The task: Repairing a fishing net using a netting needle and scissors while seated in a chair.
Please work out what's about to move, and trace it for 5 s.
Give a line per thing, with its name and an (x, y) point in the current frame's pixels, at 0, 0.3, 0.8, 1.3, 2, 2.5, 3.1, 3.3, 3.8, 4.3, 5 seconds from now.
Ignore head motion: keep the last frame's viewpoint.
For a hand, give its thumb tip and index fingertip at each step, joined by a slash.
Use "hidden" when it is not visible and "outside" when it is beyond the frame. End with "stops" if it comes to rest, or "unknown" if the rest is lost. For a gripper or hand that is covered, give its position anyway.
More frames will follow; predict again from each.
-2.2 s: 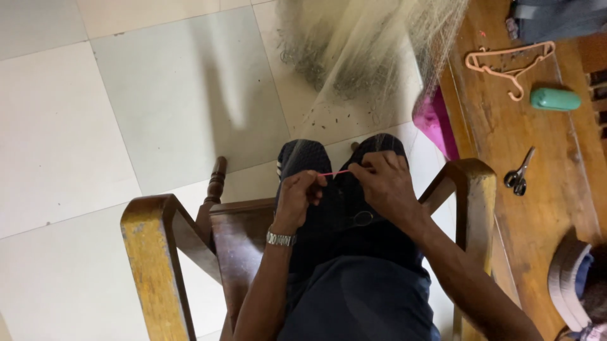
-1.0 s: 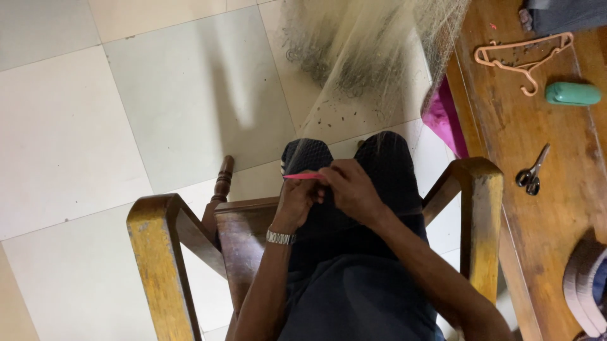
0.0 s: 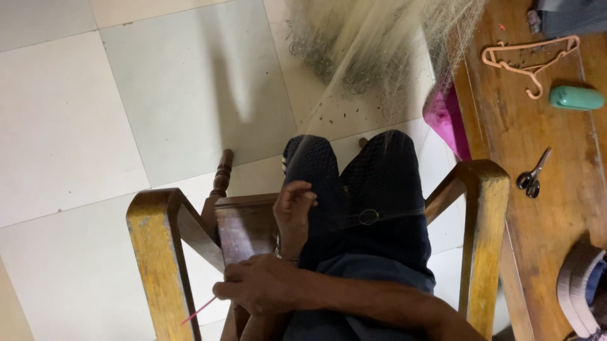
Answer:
pink netting needle: (214, 298) (297, 208) (356, 164) (361, 165) (362, 168) (364, 167) (361, 166) (354, 164) (343, 163) (337, 168) (319, 173)
left hand: (310, 191)/(309, 186) (334, 201)/(326, 182) (312, 175)/(311, 163) (314, 169)/(310, 159) (315, 171)/(318, 167) (309, 175)/(311, 169) (317, 175)/(317, 175) (312, 177)/(312, 180) (310, 178)/(310, 180) (311, 178)/(311, 180) (309, 180)/(307, 183)
right hand: (234, 293)/(222, 292) (315, 199)/(315, 200) (360, 158)/(366, 167) (367, 161)/(369, 170) (370, 164)/(370, 171) (370, 164)/(373, 171) (367, 159)/(369, 169) (359, 155)/(362, 166) (336, 157)/(343, 167) (335, 157)/(352, 169) (322, 171)/(310, 166)

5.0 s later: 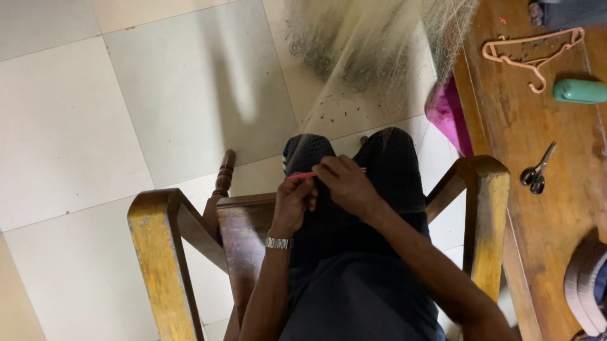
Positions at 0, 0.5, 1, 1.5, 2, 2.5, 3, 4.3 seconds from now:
pink netting needle: (321, 173) (311, 181) (223, 225) (352, 62) (260, 90) (215, 117) (210, 129) (349, 148)
left hand: (311, 180)/(309, 183) (309, 186)/(309, 189) (315, 181)/(316, 184) (315, 179)/(316, 180) (312, 171)/(317, 174) (323, 169)/(322, 165) (320, 169)/(322, 166) (319, 177)/(321, 177)
right hand: (323, 171)/(312, 166) (303, 184)/(294, 177) (238, 217)/(220, 217) (347, 73)/(344, 71) (265, 100)/(260, 93) (217, 126)/(211, 121) (214, 137)/(208, 134) (361, 149)/(350, 146)

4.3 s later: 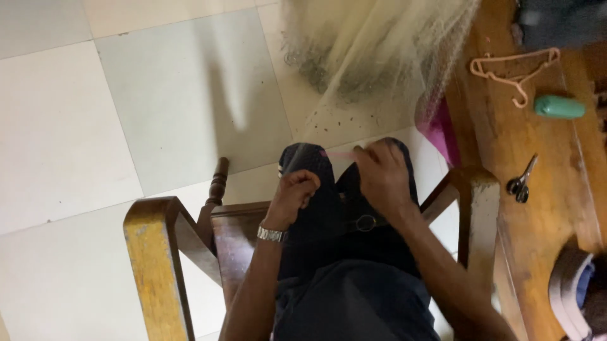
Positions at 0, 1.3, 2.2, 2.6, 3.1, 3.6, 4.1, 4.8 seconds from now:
pink netting needle: (349, 154) (293, 167) (178, 220) (316, 179) (345, 175) (330, 176) (294, 177) (356, 50)
left hand: (317, 183)/(320, 182) (318, 180)/(321, 183) (298, 174)/(310, 188) (311, 173)/(315, 172) (311, 172)/(316, 172) (306, 176)/(311, 177) (306, 177)/(311, 176) (326, 194)/(325, 182)
right hand: (360, 155)/(350, 152) (295, 171)/(291, 169) (190, 228)/(180, 224) (316, 197)/(305, 189) (350, 169)/(346, 175) (334, 175)/(331, 172) (288, 172)/(291, 173) (368, 33)/(364, 40)

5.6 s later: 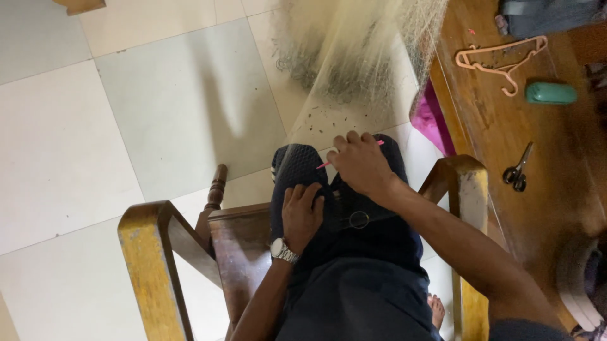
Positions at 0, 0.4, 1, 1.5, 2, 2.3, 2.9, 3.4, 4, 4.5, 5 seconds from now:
pink netting needle: (349, 155) (334, 160) (321, 166) (277, 206) (219, 237) (209, 229) (209, 223) (203, 221) (186, 213) stops
left hand: (321, 196)/(320, 185) (320, 197)/(320, 185) (322, 200)/(321, 189) (323, 201)/(320, 191) (309, 188)/(310, 187) (302, 175)/(303, 171) (304, 177)/(304, 166) (306, 179)/(305, 171) (297, 179)/(297, 173) (291, 178)/(293, 165) (294, 177)/(296, 162)
right hand: (334, 151)/(339, 159) (330, 157)/(338, 160) (310, 167)/(310, 171) (262, 219)/(258, 214) (211, 249)/(189, 246) (203, 234)/(186, 238) (195, 229)/(184, 230) (189, 227)/(183, 233) (171, 222)/(167, 225) (173, 218)/(166, 223) (174, 223)/(167, 228)

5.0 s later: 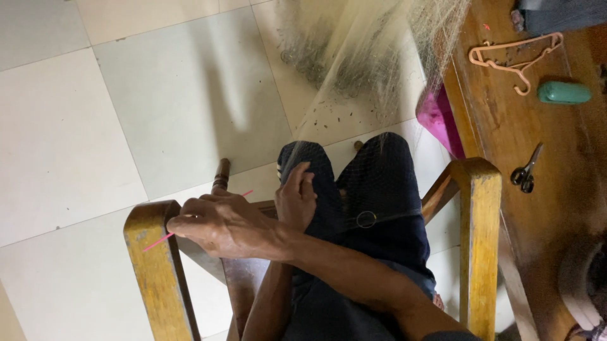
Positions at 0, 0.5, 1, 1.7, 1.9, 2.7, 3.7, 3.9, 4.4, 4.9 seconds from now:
pink netting needle: (197, 221) (198, 219) (190, 210) (190, 207) (189, 208) (340, 176) (309, 172) (309, 172) (289, 157) (334, 167)
left hand: (303, 177)/(305, 162) (304, 177)/(304, 160) (311, 177)/(311, 170) (316, 177)/(316, 172) (317, 175)/(317, 172) (311, 182)/(311, 181) (314, 182)/(315, 184) (318, 181)/(319, 186) (316, 180)/(320, 184) (321, 179)/(320, 178)
right hand: (183, 228)/(176, 233) (184, 226)/(180, 231) (176, 217)/(169, 219) (176, 216)/(167, 214) (172, 216)/(161, 215) (336, 171)/(332, 169) (309, 173)/(309, 160) (310, 168)/(318, 174) (288, 159)/(303, 165) (334, 164)/(325, 167)

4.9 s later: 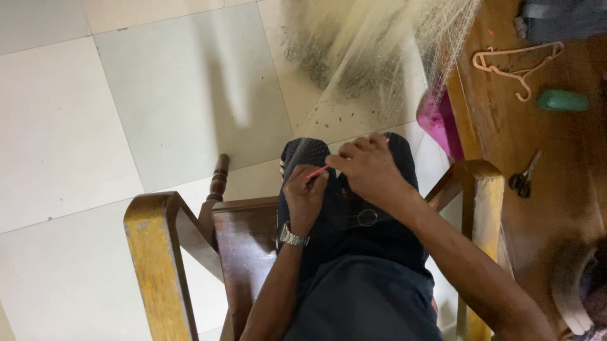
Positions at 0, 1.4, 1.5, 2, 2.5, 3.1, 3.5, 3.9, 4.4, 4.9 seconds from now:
pink netting needle: (340, 162) (362, 149) (360, 149) (356, 149) (327, 191) (225, 284) (222, 250) (329, 167) (352, 164) (342, 165)
left hand: (325, 174)/(324, 173) (325, 173)/(326, 173) (326, 172)/(327, 173) (325, 172)/(326, 173) (327, 171)/(326, 173) (321, 177)/(324, 180) (306, 170)/(313, 182) (313, 168)/(317, 165) (311, 163)/(316, 162) (306, 165)/(312, 165)
right hand: (340, 160)/(330, 162) (353, 151)/(346, 158) (350, 153)/(345, 159) (349, 153)/(345, 160) (324, 179)/(320, 190) (227, 285)/(217, 278) (244, 245)/(228, 249) (330, 176)/(339, 187) (359, 161)/(354, 164) (345, 156)/(350, 167)

